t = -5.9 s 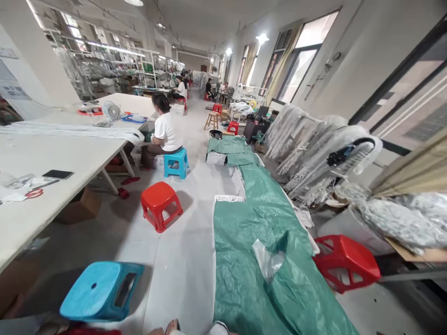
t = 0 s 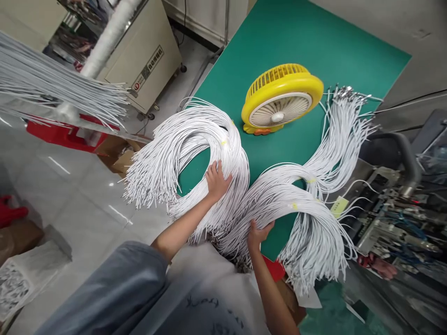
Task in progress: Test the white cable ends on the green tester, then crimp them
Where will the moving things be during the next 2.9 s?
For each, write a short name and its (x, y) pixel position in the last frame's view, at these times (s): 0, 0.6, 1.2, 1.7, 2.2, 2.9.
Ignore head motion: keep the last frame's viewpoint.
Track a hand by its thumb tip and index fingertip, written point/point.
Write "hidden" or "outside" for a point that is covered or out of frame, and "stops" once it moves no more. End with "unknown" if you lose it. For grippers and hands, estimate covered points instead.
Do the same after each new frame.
white cable bundle with yellow tape: (291, 202) (295, 203) (300, 207) (305, 212) (294, 225) (259, 267)
white cable bundle with yellow tape: (214, 140) (218, 141) (216, 140) (220, 141) (209, 179) (191, 233)
left hand: (230, 173)/(219, 161) (233, 153)/(218, 147) (228, 146)/(216, 144) (229, 148)/(220, 145) (205, 190)/(215, 182) (224, 262)/(221, 237)
right hand: (254, 218)/(274, 218) (251, 220)/(269, 218) (248, 221)/(266, 216) (276, 200)/(284, 202) unknown

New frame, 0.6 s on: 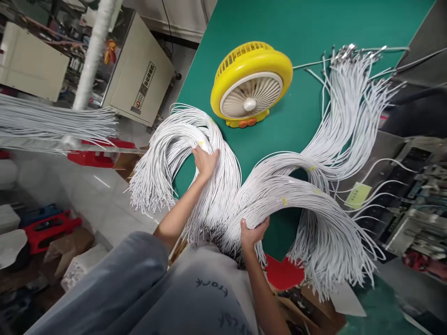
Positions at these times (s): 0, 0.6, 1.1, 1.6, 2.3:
white cable bundle with yellow tape: (286, 196) (290, 201) (293, 206) (268, 222) (192, 270)
white cable bundle with yellow tape: (198, 142) (197, 141) (198, 141) (168, 182) (131, 237)
left hand: (215, 151)/(199, 148) (207, 145)/(197, 145) (208, 147)/(200, 145) (165, 193)/(178, 184) (169, 264)/(176, 239)
right hand: (244, 218)/(267, 215) (239, 220)/(262, 213) (265, 195)/(278, 197) unknown

